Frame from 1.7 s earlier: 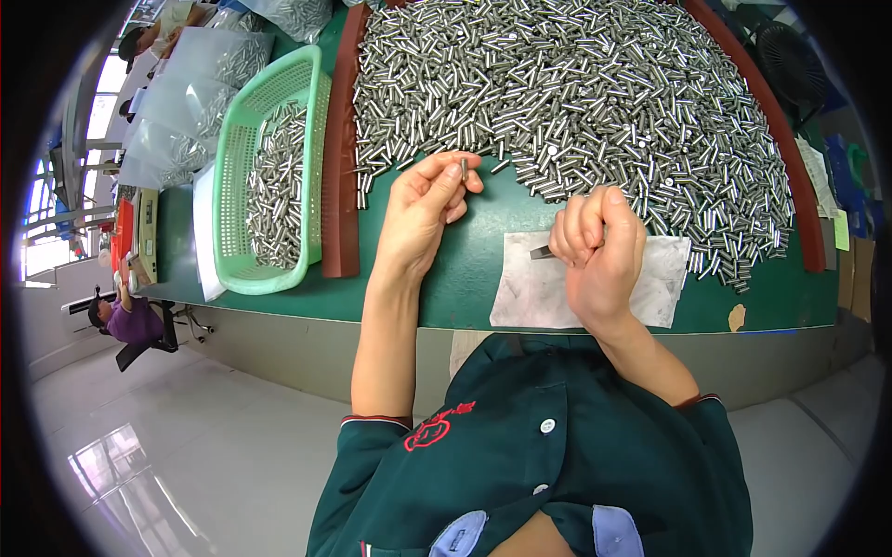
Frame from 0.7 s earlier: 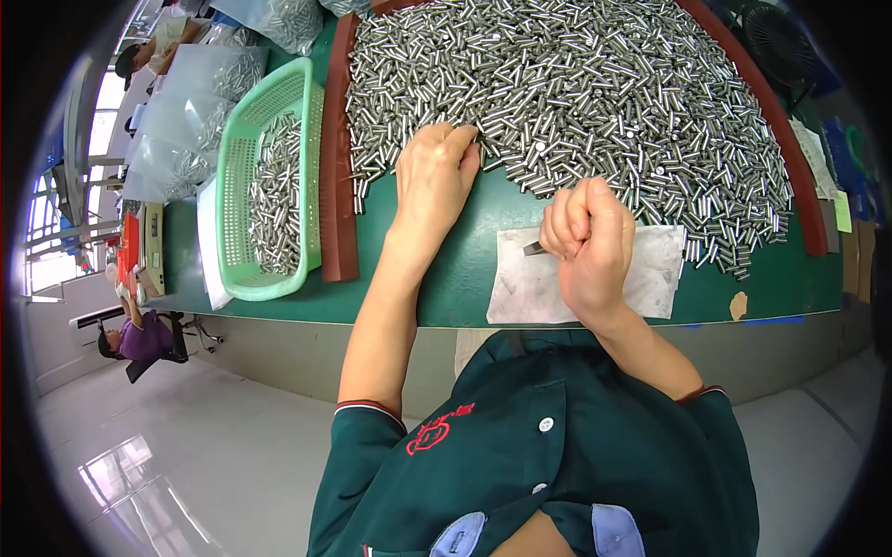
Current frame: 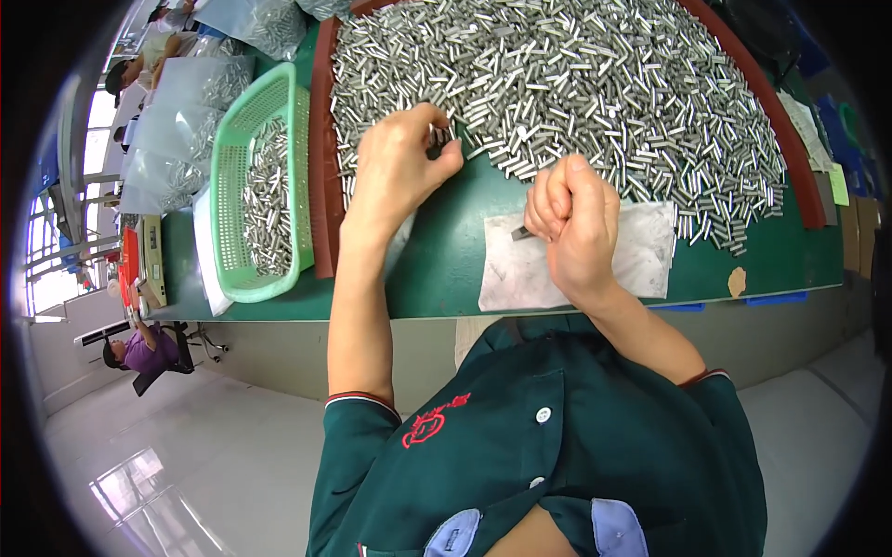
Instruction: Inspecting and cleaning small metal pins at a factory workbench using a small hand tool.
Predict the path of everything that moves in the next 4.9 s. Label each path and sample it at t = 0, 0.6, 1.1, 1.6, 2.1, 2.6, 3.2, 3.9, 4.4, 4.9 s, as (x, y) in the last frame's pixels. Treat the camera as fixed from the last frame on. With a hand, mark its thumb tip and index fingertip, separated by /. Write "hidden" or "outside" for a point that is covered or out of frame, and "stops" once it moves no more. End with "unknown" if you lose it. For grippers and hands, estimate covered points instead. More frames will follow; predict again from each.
small bunch of steel pins: (439, 138) (511, 253) (508, 243) (508, 241) (509, 242) (460, 230) (464, 222) (453, 225) (436, 192) (420, 164)
left hand: (449, 151)/(436, 136) (507, 257)/(493, 245) (500, 250)/(491, 249) (501, 248)/(493, 249) (502, 249)/(490, 254) (467, 227)/(469, 222) (471, 225)/(472, 215) (431, 196)/(451, 207) (461, 148)/(451, 142) (446, 146)/(449, 155)
right hand: (572, 158)/(562, 209) (603, 161)/(595, 213) (590, 155)/(586, 210) (585, 151)/(579, 205) (567, 165)/(556, 223) (563, 166)/(559, 220) unknown

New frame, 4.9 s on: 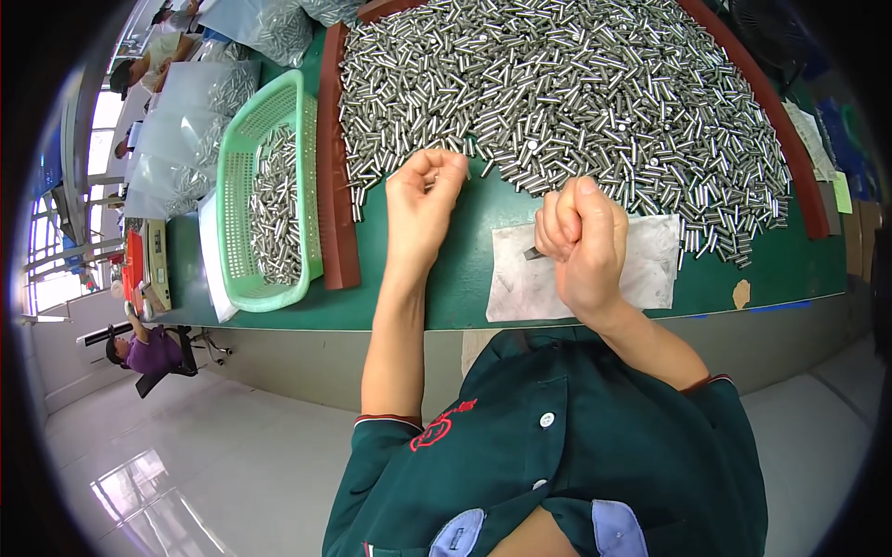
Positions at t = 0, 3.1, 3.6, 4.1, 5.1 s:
small bunch of steel pins: (431, 178) (468, 167) (473, 170) (471, 173) (517, 252)
left hand: (457, 160)/(460, 170) (452, 165)/(459, 160) (464, 175)/(472, 166) (462, 175)/(478, 168) (504, 261)/(499, 259)

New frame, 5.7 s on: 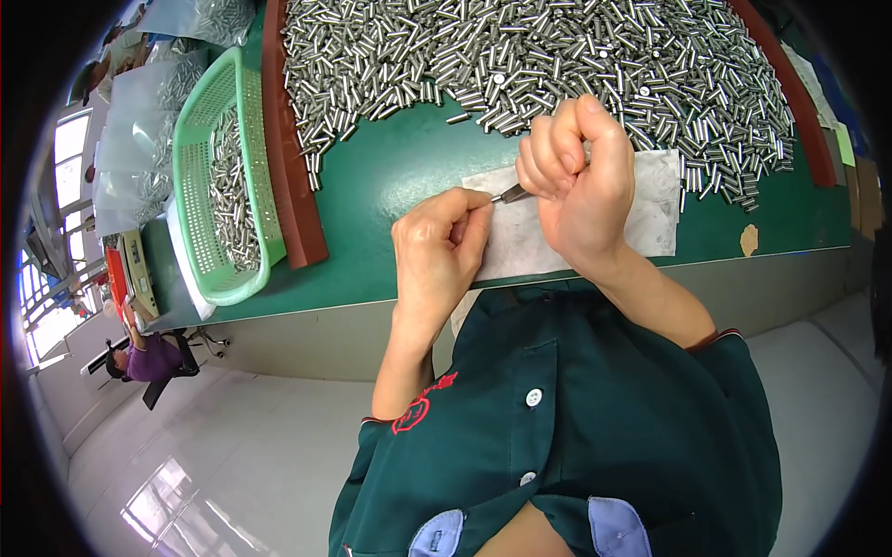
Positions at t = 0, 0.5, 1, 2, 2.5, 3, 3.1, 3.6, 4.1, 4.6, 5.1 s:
small bunch of steel pins: (495, 199) (495, 197) (428, 177) (413, 135) (412, 146) hidden hidden hidden hidden (422, 124) (424, 119)
left hand: (479, 211)/(476, 209) (479, 207)/(473, 207) (422, 149)/(442, 149) (431, 123)/(432, 111) (398, 108)/(422, 117) (442, 103)/(417, 100) (433, 106)/(413, 101) (415, 104)/(406, 101) (424, 106)/(423, 102) (428, 129)/(430, 114) (429, 127)/(432, 115)
right hand: (580, 101)/(576, 166) (561, 102)/(553, 170) (563, 107)/(562, 170) stops

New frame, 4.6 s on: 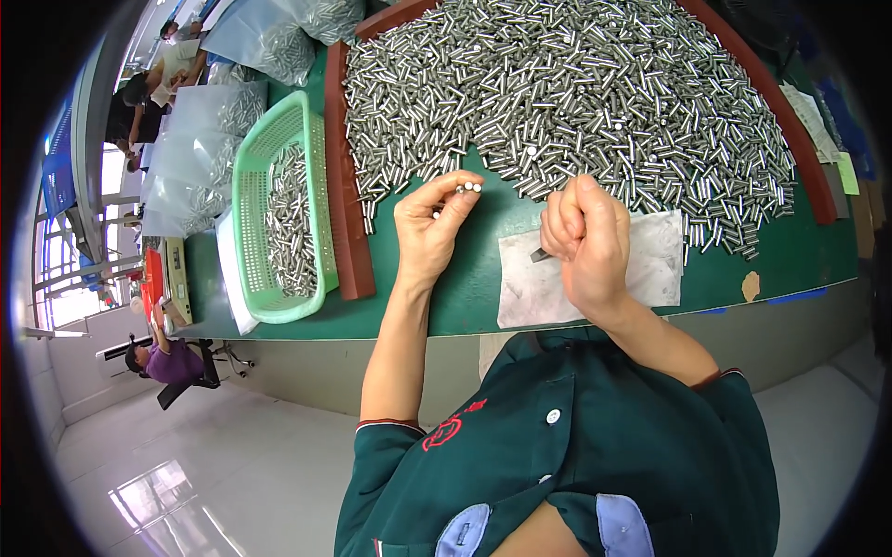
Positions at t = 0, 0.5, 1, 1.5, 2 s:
small bunch of steel pins: (467, 188) (469, 183) (455, 176) (457, 191) (445, 196)
left hand: (472, 193)/(474, 180) (472, 191)/(475, 181) (449, 179)/(463, 176) (446, 182)/(481, 173) (425, 184)/(470, 172)

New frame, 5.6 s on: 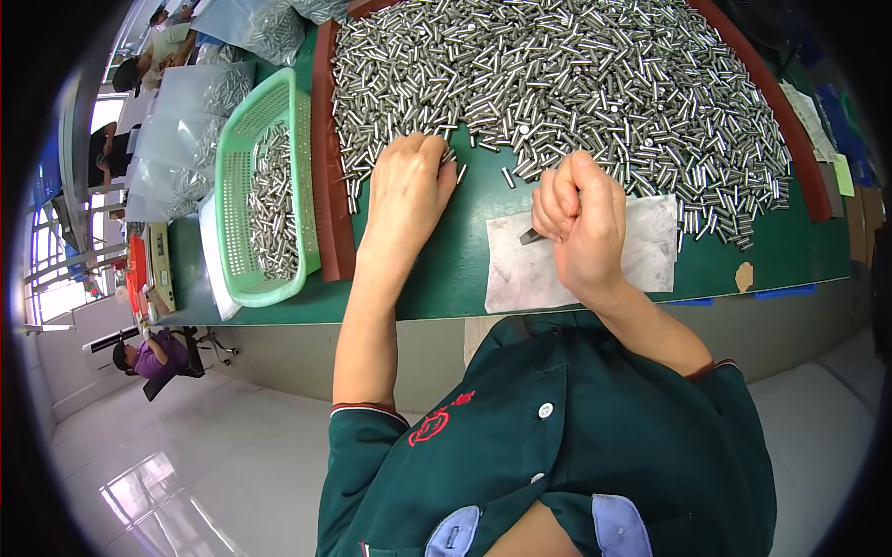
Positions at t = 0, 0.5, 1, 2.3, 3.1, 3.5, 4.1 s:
small bunch of steel pins: hidden hidden hidden (466, 160) (450, 162) (445, 162) hidden
left hand: (439, 164)/(435, 155) (428, 169)/(425, 165) (436, 158)/(431, 156) (442, 154)/(481, 152) (424, 151)/(474, 151) (418, 154)/(464, 153) (416, 156)/(412, 154)

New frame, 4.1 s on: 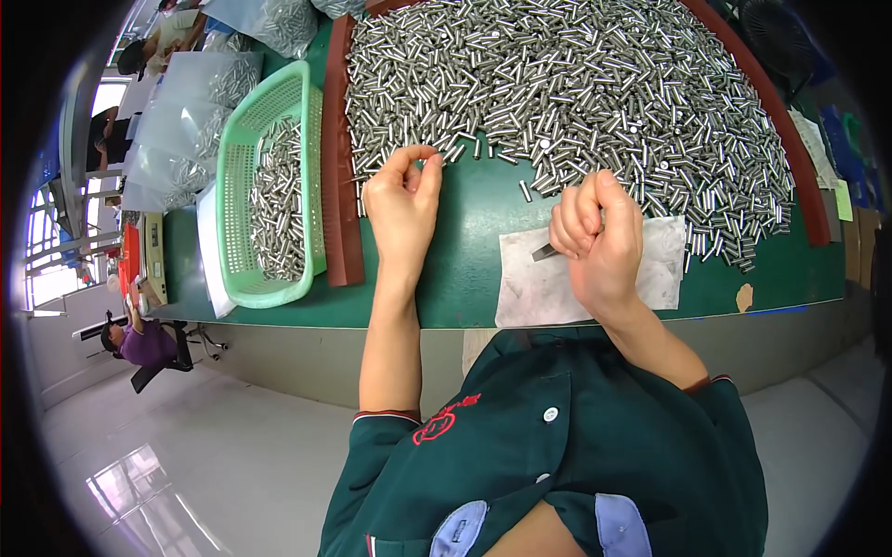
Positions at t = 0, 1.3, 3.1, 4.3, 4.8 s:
small bunch of steel pins: hidden (467, 160) (436, 170) (457, 160) (472, 171)
left hand: (432, 162)/(427, 160) (466, 167)/(463, 155) (443, 178)/(427, 169) (453, 171)/(454, 159) (470, 179)/(471, 164)

